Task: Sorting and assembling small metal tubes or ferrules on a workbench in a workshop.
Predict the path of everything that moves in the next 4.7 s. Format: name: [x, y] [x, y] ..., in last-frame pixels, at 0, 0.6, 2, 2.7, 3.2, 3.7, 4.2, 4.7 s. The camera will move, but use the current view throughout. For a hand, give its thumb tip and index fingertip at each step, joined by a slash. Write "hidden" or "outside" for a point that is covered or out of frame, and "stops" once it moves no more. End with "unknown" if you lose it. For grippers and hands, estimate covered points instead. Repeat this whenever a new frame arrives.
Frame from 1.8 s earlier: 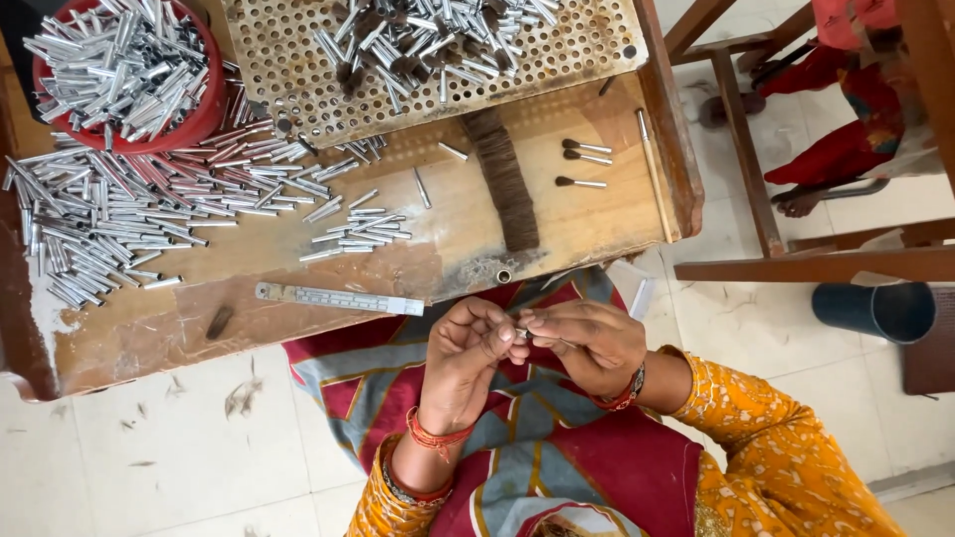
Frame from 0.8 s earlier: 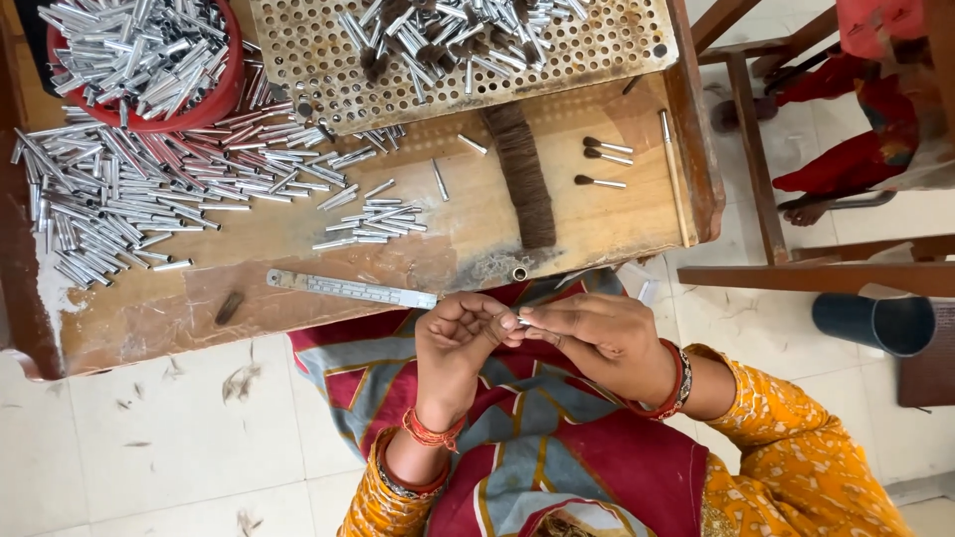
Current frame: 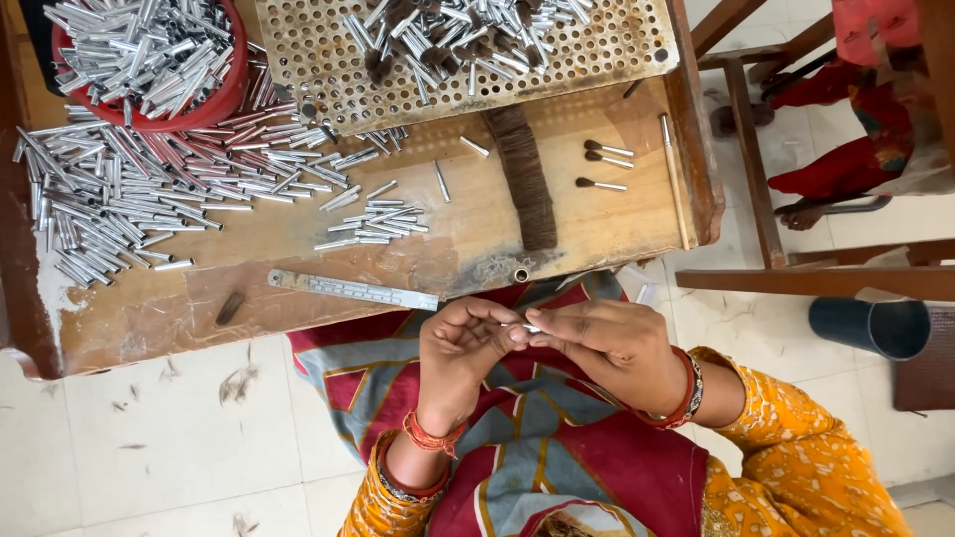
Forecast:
silver ferrule with brown bristles: [525, 327] [522, 321] [456, 295] [477, 294] [490, 291] [513, 295] [535, 314] [535, 325]
wooden-handled rod tool: [676, 180] [676, 180] [689, 164] [571, 320] [577, 317] [663, 149] stops
left hand: [517, 331]/[510, 318] [509, 325]/[501, 318] [455, 302]/[456, 293] [475, 296]/[471, 285] [489, 298]/[480, 284] [522, 308]/[518, 294] [537, 325]/[533, 317] [541, 337]/[540, 322]
right hand: [554, 343]/[535, 318] [533, 359]/[539, 308] [685, 190]/[697, 145] [573, 328]/[540, 306] [579, 328]/[544, 307] [585, 266]/[582, 241] [546, 311]/[548, 305] [547, 319]/[552, 313]

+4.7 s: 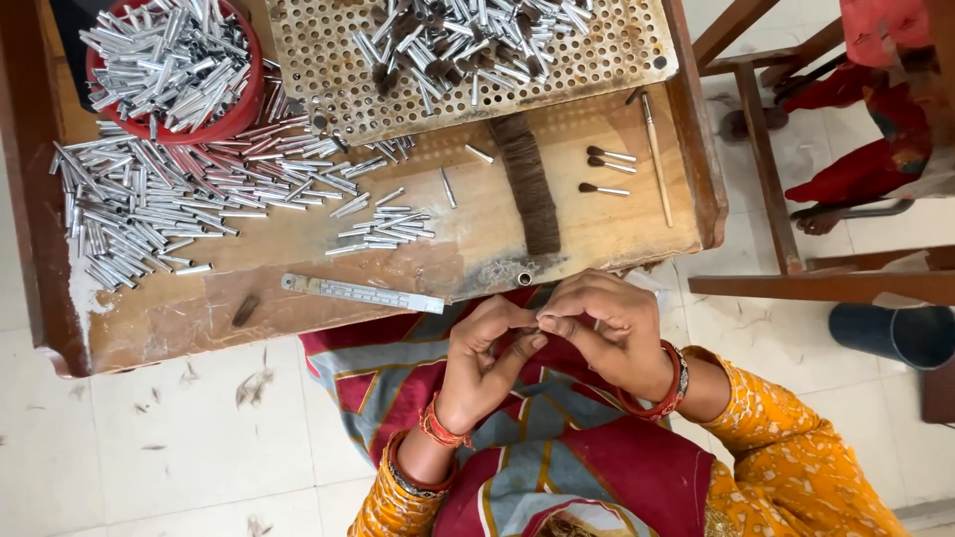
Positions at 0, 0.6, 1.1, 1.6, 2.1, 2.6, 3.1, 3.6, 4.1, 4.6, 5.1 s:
silver ferrule with brown bristles: [534, 327] [490, 327] [453, 321] [438, 310] [434, 311] [457, 340] [475, 346] [481, 352] [465, 344] [445, 327] [433, 313]
left hand: [541, 339]/[540, 323] [503, 347]/[477, 328] [439, 329]/[427, 310] [422, 321]/[411, 293] [425, 321]/[412, 294] [468, 344]/[462, 330] [496, 356]/[490, 346] [501, 362]/[494, 349] [481, 353]/[475, 342] [418, 310]/[411, 289] [415, 302]/[401, 281]
right hand: [545, 321]/[550, 315] [507, 339]/[509, 329] [489, 325]/[477, 310] [480, 321]/[462, 308] [475, 320]/[459, 308] [494, 346]/[490, 336] [494, 337]/[492, 334] [501, 337]/[501, 335] [491, 359]/[484, 324] [483, 331]/[471, 317] [475, 325]/[460, 308]

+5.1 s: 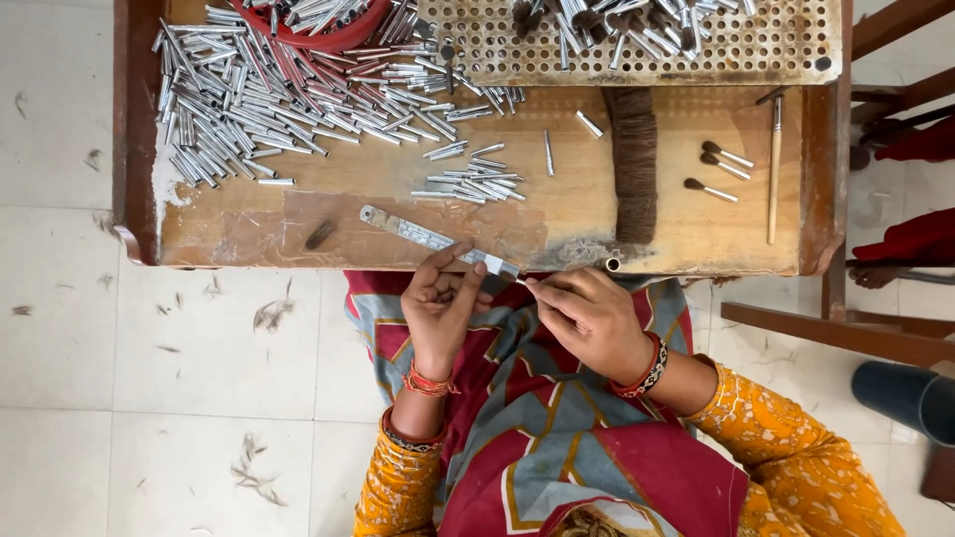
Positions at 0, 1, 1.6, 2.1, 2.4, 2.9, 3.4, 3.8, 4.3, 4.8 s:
silver ferrule with brown bristles: [521, 280] [846, 272] [771, 159] stops
small steel ruler: [439, 242] [535, 251] [442, 234] stops
small brass cup mould: [613, 264] [613, 264] [613, 264] [713, 226] [736, 213] stops
tuft of brown bristles: hidden hidden hidden hidden hidden hidden hidden [622, 227] [620, 229] [667, 274]
left hand: [479, 268]/[466, 244] [577, 284]/[578, 264] [631, 172]/[640, 139] [598, 200]/[601, 163] [603, 241]/[588, 174] [604, 210]/[595, 164] [629, 252]/[632, 199] [622, 241]/[628, 210] [619, 237]/[624, 216] [627, 254]/[623, 195]
right hand: [539, 303]/[530, 283] [842, 292]/[851, 281] [604, 291]/[614, 243] [701, 242]/[710, 214] [708, 260]/[700, 178] [655, 260]/[690, 182] [641, 249]/[642, 217] [638, 247]/[641, 227] [634, 253]/[646, 230] [678, 290]/[690, 271]

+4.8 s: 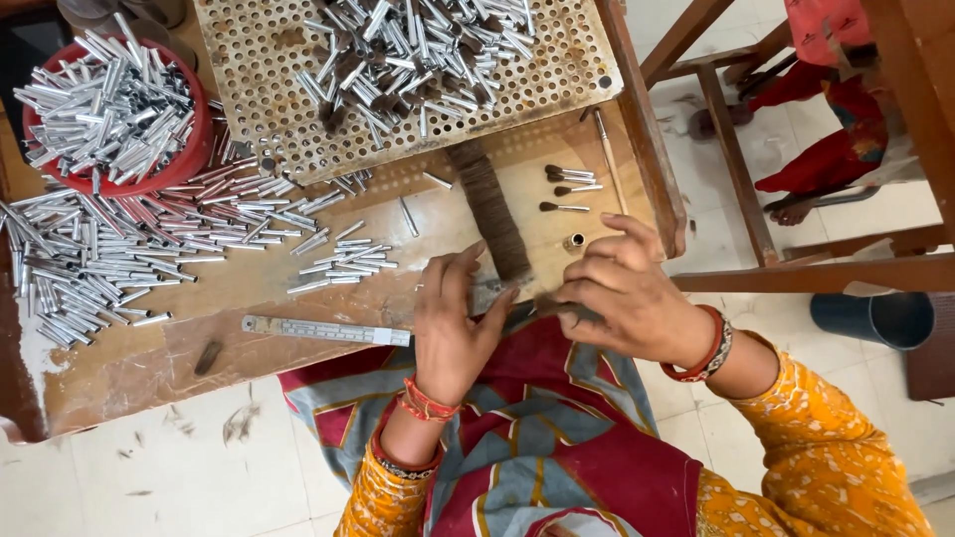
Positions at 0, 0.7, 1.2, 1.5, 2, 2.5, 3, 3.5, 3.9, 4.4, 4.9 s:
tuft of brown bristles: [549, 306] hidden hidden hidden hidden hidden hidden [522, 284] [519, 291] [514, 301] [533, 328]
left hand: [510, 296]/[483, 248] [479, 337]/[460, 249] [476, 314]/[460, 231] [453, 269]/[449, 214] [505, 284]/[499, 262] [509, 283]/[501, 255] [514, 288]/[499, 260] [509, 286]/[497, 260] [509, 279]/[498, 256] [493, 315]/[483, 307] [523, 332]/[523, 330]
right hand: [566, 316]/[564, 299] [558, 315]/[541, 226] [574, 292]/[537, 212] [566, 317]/[515, 228] [556, 314]/[524, 299] [538, 304]/[523, 292] [542, 307]/[528, 292] [540, 305]/[533, 299] [537, 306]/[534, 300] [544, 322]/[536, 306] [552, 342]/[541, 322]

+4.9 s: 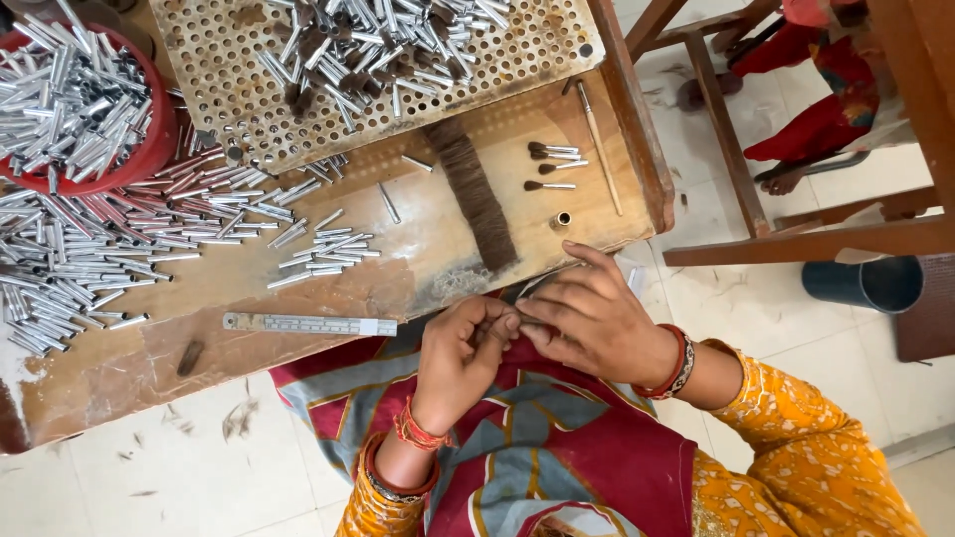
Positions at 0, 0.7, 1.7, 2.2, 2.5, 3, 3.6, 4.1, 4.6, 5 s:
small brass cup mould: [563, 219] [563, 219] [505, 310] [502, 312] [493, 315] [493, 294] [503, 301] [501, 291] [497, 286] [490, 292]
silver metal ferrule: [389, 203] [389, 203] [389, 203] [389, 203] [389, 203] [389, 203] [419, 211] [379, 289] [373, 282] [373, 282]
tuft of brown bristles: [515, 315] [532, 294] [495, 312] [491, 315] [485, 319] [489, 298] [502, 307] [496, 298] [493, 290] [488, 293]
left hand: [506, 319]/[506, 317] [560, 291]/[551, 289] [492, 322]/[487, 302] [492, 329]/[480, 307] [489, 331]/[464, 291] [463, 312]/[454, 277] [410, 231]/[397, 218] [366, 309]/[370, 282] [374, 302]/[366, 278] [482, 320]/[457, 299]
right hand: [534, 329]/[522, 309] [609, 299]/[601, 290] [518, 311]/[512, 299] [512, 339]/[501, 295] [512, 343]/[491, 305] [502, 312]/[490, 289] [504, 324]/[500, 304] [495, 317]/[487, 297] [498, 301]/[493, 283] [499, 305]/[489, 285]

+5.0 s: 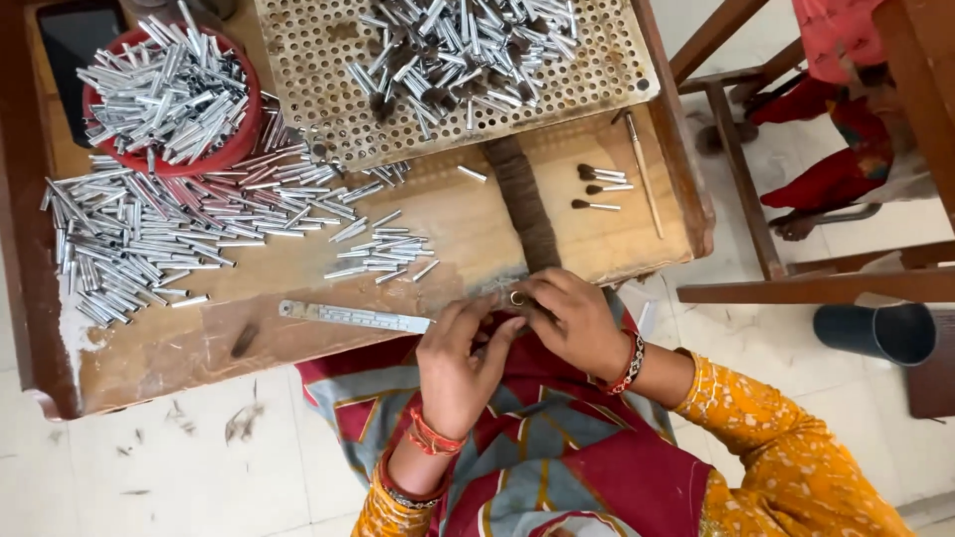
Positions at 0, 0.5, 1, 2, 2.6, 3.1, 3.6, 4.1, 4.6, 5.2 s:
silver metal ferrule: [424, 272] [424, 272] [424, 272] [424, 272] [424, 272] [424, 272] [421, 281] [522, 352] [531, 356] [519, 340]
tuft of brown bristles: [518, 298] [514, 300] [513, 298] [529, 346] [528, 355] [522, 356] [535, 347] [532, 355] [536, 361] [527, 343]
left hand: [515, 321]/[493, 299] [513, 313]/[501, 298] [502, 311]/[497, 291] [518, 354]/[531, 352] [516, 358]/[520, 356] [517, 365]/[525, 357] [413, 289]/[410, 277] [503, 345]/[499, 336] [511, 349]/[510, 343] [501, 341]/[499, 336]
right hand: [526, 311]/[520, 290] [529, 312]/[518, 291] [520, 311]/[508, 283] [550, 348]/[543, 337] [549, 364]/[530, 331] [545, 369]/[531, 358] [554, 358]/[539, 348] [555, 360]/[545, 346] [545, 360]/[543, 345] [544, 352]/[533, 333]

